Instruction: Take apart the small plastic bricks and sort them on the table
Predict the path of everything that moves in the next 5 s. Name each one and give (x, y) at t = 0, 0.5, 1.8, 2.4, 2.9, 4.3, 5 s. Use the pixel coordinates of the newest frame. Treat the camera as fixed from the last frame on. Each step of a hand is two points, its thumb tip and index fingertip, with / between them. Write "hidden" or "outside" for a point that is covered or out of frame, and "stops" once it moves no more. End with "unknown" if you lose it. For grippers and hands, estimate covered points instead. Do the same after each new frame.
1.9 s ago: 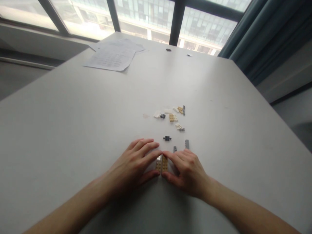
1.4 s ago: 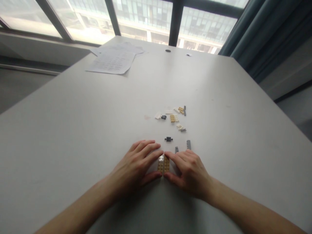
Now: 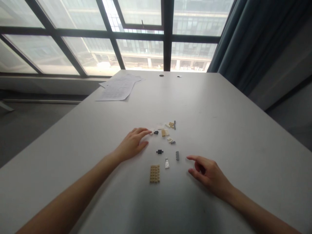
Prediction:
white smooth tile: (152, 133) (146, 135) (160, 148) (168, 163) (174, 174) (168, 176) (169, 176)
white smooth tile: (161, 127) (161, 127) (181, 154) (186, 170) (185, 174) (172, 175) (173, 176)
left hand: (147, 142)/(152, 134) (145, 138)/(146, 134) (162, 152)/(159, 151) (177, 176)/(182, 177) (174, 185)/(177, 183) (169, 175)/(170, 177) (170, 162)/(169, 159)
right hand: (190, 170)/(186, 161) (170, 133)/(169, 127) (182, 151)/(178, 150) (188, 170)/(186, 171) (189, 181)/(185, 183) (175, 179)/(172, 172) (179, 159)/(176, 151)

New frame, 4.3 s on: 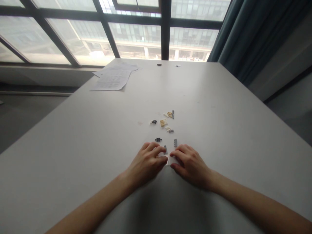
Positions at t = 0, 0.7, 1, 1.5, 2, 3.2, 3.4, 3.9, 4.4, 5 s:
gray studded brick: (175, 142) (175, 142) (179, 138) (179, 138) (179, 137) (173, 144) (172, 146) (173, 141) (175, 142) (174, 146)
left hand: (167, 160)/(168, 162) (167, 149)/(167, 146) (165, 139)/(165, 137) (156, 140)/(156, 138) (156, 137)/(157, 136) (171, 147)/(170, 145) (172, 149)/(170, 148) (171, 144)/(169, 144) (173, 145)/(169, 153) (175, 148)/(167, 157)
right hand: (172, 164)/(170, 157) (176, 146)/(173, 139) (180, 142)/(177, 136) (180, 142)/(176, 136) (180, 142)/(178, 137) (174, 146)/(175, 145) (175, 143)/(177, 150) (175, 144)/(177, 146) (176, 148)/(178, 139) (173, 153)/(174, 143)

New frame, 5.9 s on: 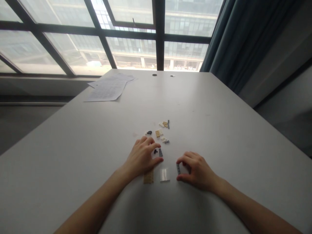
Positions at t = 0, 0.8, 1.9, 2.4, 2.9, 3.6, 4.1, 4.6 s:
gray wedge plate: (160, 153) hidden (145, 141) stops
left hand: (161, 159)/(161, 149) (180, 171)/(182, 165) (147, 145)/(147, 140) (146, 145)/(147, 139) (145, 142)/(144, 137) (136, 136)/(136, 137) (137, 137)/(138, 132) (147, 132)/(149, 130)
right hand: (177, 179)/(178, 165) (178, 167)/(179, 166) (181, 171)/(180, 155) (179, 173)/(175, 159) (178, 176)/(175, 164) (179, 169)/(178, 160) (177, 145)/(175, 140) (179, 140)/(178, 137)

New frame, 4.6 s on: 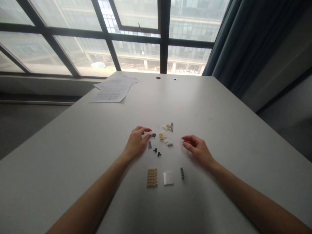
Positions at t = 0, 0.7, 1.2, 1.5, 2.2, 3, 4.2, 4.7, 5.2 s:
gray studded brick: (182, 173) (182, 173) (182, 173) (182, 173) (182, 173) (182, 173) (182, 174) (183, 174) (136, 175)
short tan plate: (161, 136) (161, 136) (161, 136) (161, 136) (162, 136) (190, 164) (186, 173) (187, 174) (139, 175)
left hand: (152, 135)/(153, 132) (162, 157)/(163, 153) (146, 153)/(147, 153) (146, 154)/(148, 154) (145, 153)/(147, 154) (166, 179)/(171, 170) (174, 185)/(175, 166) (149, 158)/(151, 153) (115, 170)/(117, 167)
right hand: (184, 144)/(182, 140) (196, 165)/(191, 165) (193, 155)/(190, 155) (186, 142)/(182, 143) (162, 141)/(160, 133) (190, 168)/(189, 159) (186, 181)/(184, 165) (186, 178)/(183, 169) (134, 183)/(137, 173)

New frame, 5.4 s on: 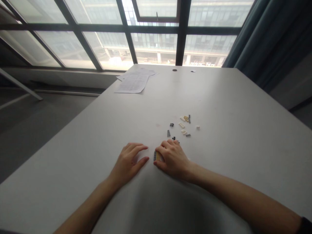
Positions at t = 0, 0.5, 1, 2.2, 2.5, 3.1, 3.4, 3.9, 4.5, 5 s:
long tan plate: (169, 161) (170, 161) (171, 160) (177, 157) stops
long tan plate: (174, 161) (174, 162) (175, 161) (182, 158) stops
gray studded brick: (155, 156) (155, 156) (157, 157) (164, 155) stops
gray wedge plate: (169, 133) (169, 133) (169, 133) (169, 133) (169, 133) (169, 133) (169, 133) (169, 133) (196, 152) (216, 151)
short tan plate: (159, 156) (158, 156) (160, 156) (167, 155) stops
left hand: (146, 157)/(147, 150) (158, 161)/(160, 149) (161, 161)/(163, 152) (168, 160)/(169, 149) (168, 159)/(169, 150) (168, 160)/(170, 150) (168, 161)/(170, 149) (168, 137)/(168, 129) (194, 155)/(199, 150) (191, 157)/(192, 152)
right hand: (154, 163)/(157, 153) (174, 175)/(172, 153) (172, 169)/(170, 154) (191, 165)/(188, 157) (195, 157)/(194, 149) (183, 165)/(181, 150) (189, 161)/(187, 146) (204, 154)/(202, 146) (208, 161)/(207, 153) (219, 152)/(215, 148)

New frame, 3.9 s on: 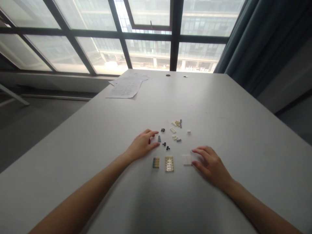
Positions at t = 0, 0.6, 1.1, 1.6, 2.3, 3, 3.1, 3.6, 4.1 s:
gray wedge plate: (159, 138) (184, 160) (206, 157) (203, 155) (203, 158) (201, 156) (201, 155) (201, 155) (219, 140)
thin gray bar: (181, 125) (181, 125) (181, 125) (181, 125) (181, 125) (181, 125) (181, 125) (181, 123) (205, 144)
left hand: (159, 143)/(159, 135) (182, 163)/(187, 157) (180, 164)/(181, 159) (158, 138)/(157, 137) (162, 132)/(162, 128) (171, 128)/(171, 122) (175, 128)/(175, 121) (182, 127)/(181, 123) (205, 149)/(204, 142)
right hand: (195, 160)/(193, 152) (197, 168)/(196, 160) (209, 158)/(205, 154) (206, 157)/(201, 156) (204, 156)/(202, 152) (203, 160)/(201, 154) (202, 160)/(201, 154) (202, 159)/(201, 154) (219, 141)/(219, 138)

